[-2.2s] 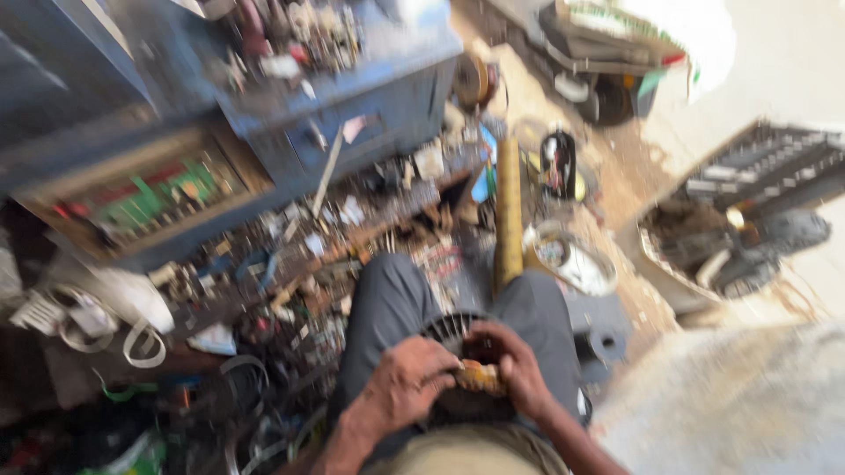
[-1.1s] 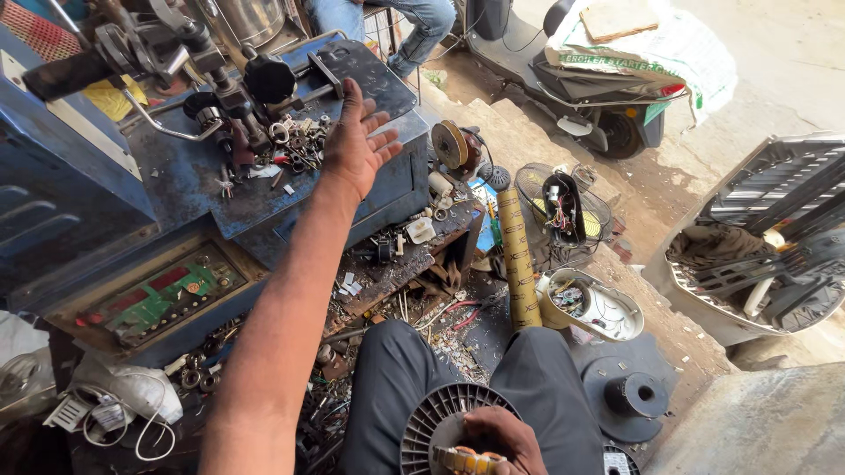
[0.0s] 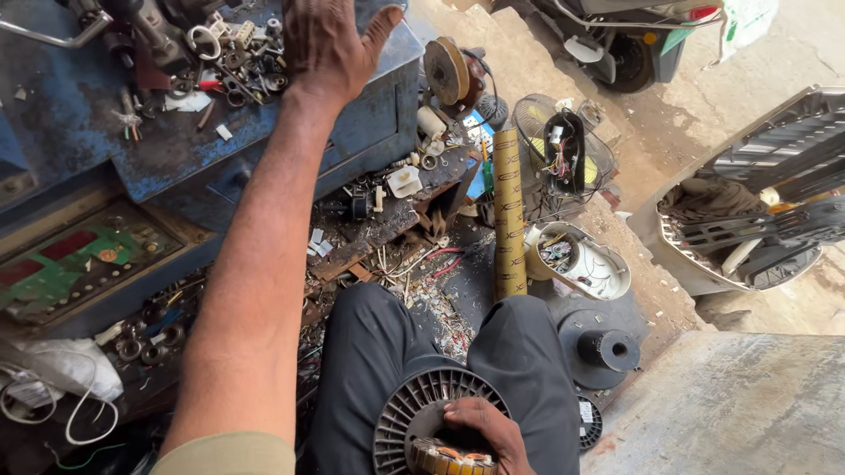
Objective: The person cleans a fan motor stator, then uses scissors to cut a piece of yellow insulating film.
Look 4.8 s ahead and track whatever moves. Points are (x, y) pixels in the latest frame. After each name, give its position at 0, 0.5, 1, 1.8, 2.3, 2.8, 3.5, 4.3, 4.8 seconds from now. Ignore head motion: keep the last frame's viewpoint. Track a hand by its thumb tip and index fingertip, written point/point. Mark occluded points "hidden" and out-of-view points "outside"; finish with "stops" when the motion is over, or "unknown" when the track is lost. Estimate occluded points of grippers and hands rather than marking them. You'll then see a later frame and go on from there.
fan motor stator with copper windings: (453, 458) hidden hidden hidden (432, 426) (445, 426) (436, 428) (440, 468) (440, 468)
orange-handled scissors: hidden hidden outside (334, 170) (356, 309) (343, 375) (372, 379) (394, 404) (436, 411)
right hand: (461, 451)/(453, 416) (457, 441)/(446, 415) (456, 436)/(444, 413) (451, 423)/(441, 400) (452, 411)/(441, 389) (456, 414)/(449, 387) (449, 405)/(444, 385) (498, 461)/(478, 377) (473, 416)/(475, 377)

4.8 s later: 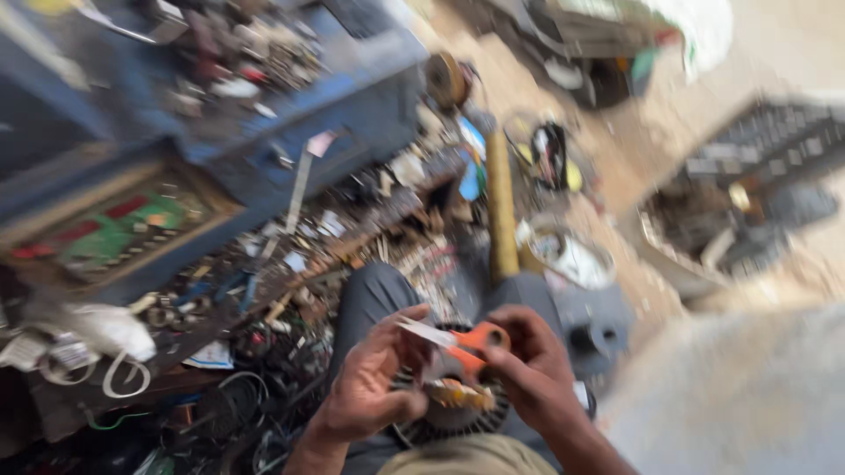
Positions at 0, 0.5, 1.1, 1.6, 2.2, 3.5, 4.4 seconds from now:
fan motor stator with copper windings: (458, 393) (458, 393) (469, 392) (477, 373) hidden (476, 372) (476, 372)
orange-handled scissors: (462, 344) (413, 326) (469, 349) (464, 337) (461, 333) (391, 320) hidden
rolled yellow insulating film: (500, 205) (500, 205) (500, 205) (500, 220) (496, 213) (769, 173) (661, 242)
left hand: (421, 390)/(430, 333) (414, 325)/(420, 320) (471, 352)/(464, 342) (479, 361)/(477, 342) (484, 364)/(480, 342) (390, 286)/(393, 278) (472, 182)/(506, 138)
right hand: (491, 357)/(492, 325) (543, 278)/(546, 266) (500, 250)/(514, 241) (477, 246)/(482, 215) (492, 217)/(494, 212) (719, 293)/(732, 290) (634, 269)/(601, 227)

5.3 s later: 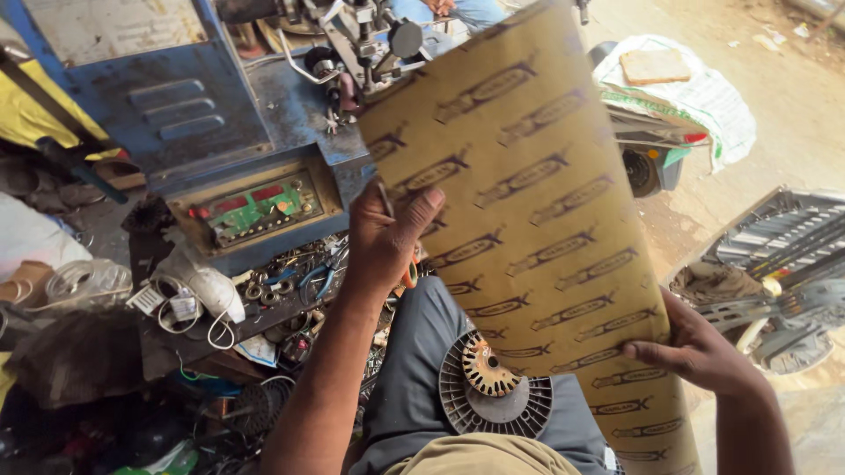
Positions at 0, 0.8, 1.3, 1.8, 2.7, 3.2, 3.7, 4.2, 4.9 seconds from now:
orange-handled scissors: (404, 257) hidden hidden hidden (435, 310) (440, 342) (435, 346) (540, 330) (594, 351)
rolled yellow insulating film: (528, 224) (525, 211) (478, 154) (530, 237) (451, 227) (462, 221) (434, 189) (413, 199) (468, 294)
left hand: (437, 196)/(431, 184) (424, 226)/(425, 189) (353, 193)/(353, 163) (372, 176)/(341, 85) (457, 246)/(454, 228) (475, 279)/(481, 257) (456, 250)/(461, 222) (422, 249)/(386, 196) (361, 265)/(299, 211)
right hand: (633, 351)/(623, 290) (678, 277)/(645, 222) (634, 254)/(634, 221) (671, 262)/(659, 225) (453, 362)/(450, 339) (454, 349)/(462, 325) (447, 366)/(444, 331) (530, 349)/(530, 311) (603, 390)/(573, 318)

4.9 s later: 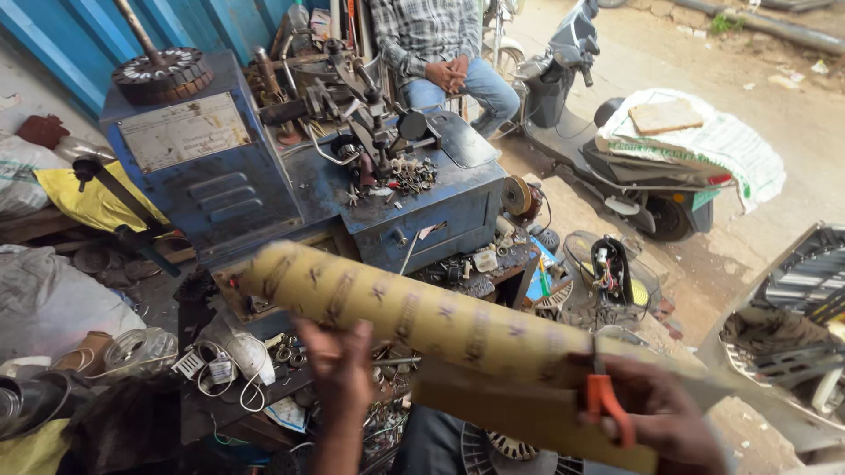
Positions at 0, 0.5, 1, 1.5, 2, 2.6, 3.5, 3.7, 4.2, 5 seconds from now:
orange-handled scissors: (601, 393) (713, 396) (655, 306) (505, 363) outside (512, 463) (513, 472) (515, 473) (518, 472) (511, 469)
rolled yellow insulating film: (469, 346) (531, 345) (584, 355) (457, 304) (465, 336) (480, 348) (486, 365) (483, 362) (483, 354) (473, 339)
left hand: (371, 326)/(319, 287) (340, 347)/(256, 341) (409, 430)/(439, 387) (397, 370)/(384, 328) (412, 361)/(399, 334) (442, 398)/(426, 343) (442, 411)/(424, 355) (443, 409)/(424, 353) (454, 419)/(437, 356) (444, 431)/(431, 366)
right hand: (613, 431)/(578, 364) (739, 445)/(697, 367) (645, 347)/(650, 280) (509, 395)/(492, 339) outside outside/(492, 454) outside/(493, 462) outside/(496, 464) outside/(514, 467) outside/(503, 472)

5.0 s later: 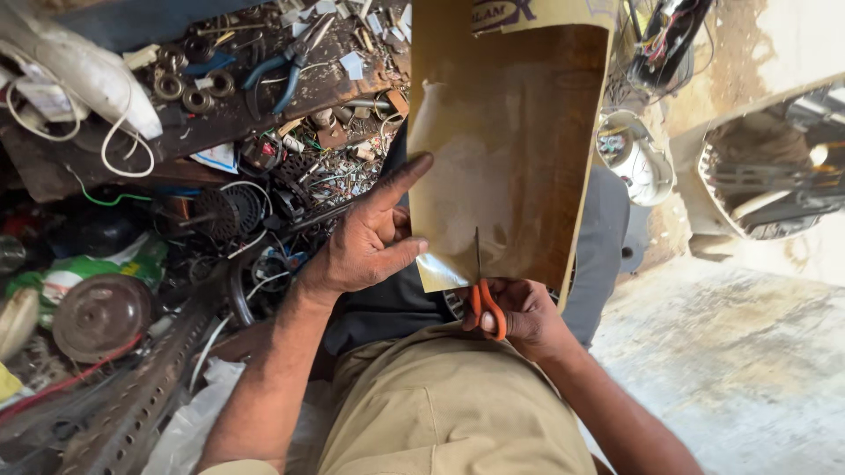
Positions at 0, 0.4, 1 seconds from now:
orange-handled scissors: (482, 293) (483, 290) (474, 267)
rolled yellow insulating film: (508, 139) (502, 140) (494, 128)
left hand: (421, 249)/(426, 158) (417, 248)/(421, 160) (427, 257)/(436, 188)
right hand: (484, 325)/(469, 289) (482, 321)/(473, 287) (468, 293)/(461, 293)

